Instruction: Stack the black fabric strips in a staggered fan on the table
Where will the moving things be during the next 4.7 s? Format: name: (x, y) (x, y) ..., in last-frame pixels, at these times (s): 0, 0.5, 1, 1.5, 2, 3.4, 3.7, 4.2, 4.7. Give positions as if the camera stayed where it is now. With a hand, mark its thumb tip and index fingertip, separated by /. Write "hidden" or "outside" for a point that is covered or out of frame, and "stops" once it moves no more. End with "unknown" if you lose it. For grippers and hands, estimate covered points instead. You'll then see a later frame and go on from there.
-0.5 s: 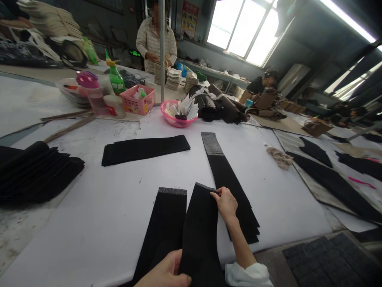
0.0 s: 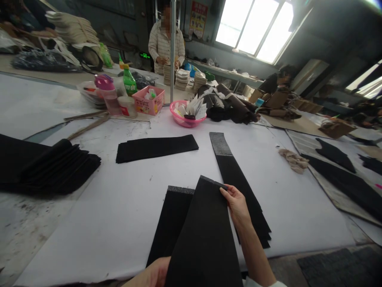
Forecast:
black fabric strip with narrow glued end: (206, 243) (178, 252) (176, 246) (176, 240) (176, 236) (179, 228) stops
right hand: (222, 188)/(222, 186) (193, 200)/(194, 202) (192, 198)/(193, 202) (195, 193)/(196, 199) (196, 192)/(196, 198) stops

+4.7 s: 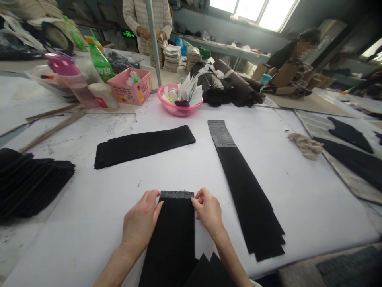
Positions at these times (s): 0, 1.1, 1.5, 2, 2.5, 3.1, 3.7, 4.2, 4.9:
left hand: (160, 201)/(159, 197) (160, 210)/(169, 199) (159, 209)/(167, 200) (162, 195)/(166, 193) (163, 196)/(164, 199) (162, 201)/(168, 197) (163, 203)/(172, 194) (167, 202)/(174, 194) (171, 204)/(181, 194)
right hand: (196, 199)/(197, 201) (195, 200)/(197, 199) (181, 194)/(180, 191) (174, 193)/(176, 191) (172, 195)/(171, 196) (173, 199)/(167, 196) (179, 198)/(174, 197) (183, 198)/(179, 196) (188, 198)/(184, 196)

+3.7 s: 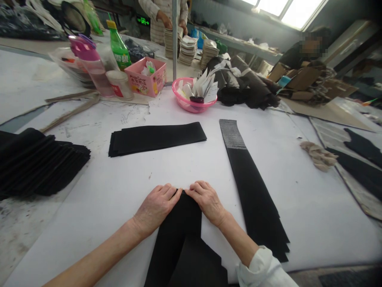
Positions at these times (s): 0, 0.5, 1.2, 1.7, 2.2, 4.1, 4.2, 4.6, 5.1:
black fabric strip with narrow glued end: (178, 246) (180, 246) (182, 245) (182, 245) (184, 244) (181, 208) (182, 217) (180, 245) (179, 247)
left hand: (173, 197)/(182, 189) (178, 197)/(184, 190) (181, 199)/(191, 191) (183, 200)/(195, 192) (184, 199)/(199, 193) (164, 194)/(171, 185) (161, 194)/(169, 186) (161, 196)/(179, 187) (161, 198)/(174, 190)
right hand: (190, 195)/(184, 193) (193, 195)/(189, 193) (198, 195)/(194, 193) (202, 197)/(198, 195) (206, 197)/(201, 195) unknown

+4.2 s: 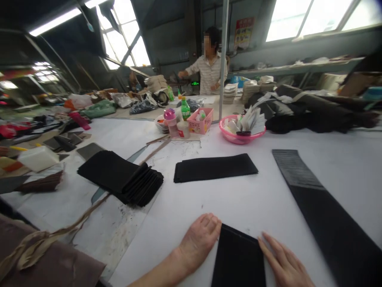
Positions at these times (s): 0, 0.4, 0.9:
black fabric strip with narrow glued end: (239, 269) outside outside
left hand: (213, 230)/(221, 222) (214, 233)/(231, 227) (213, 235)/(226, 229)

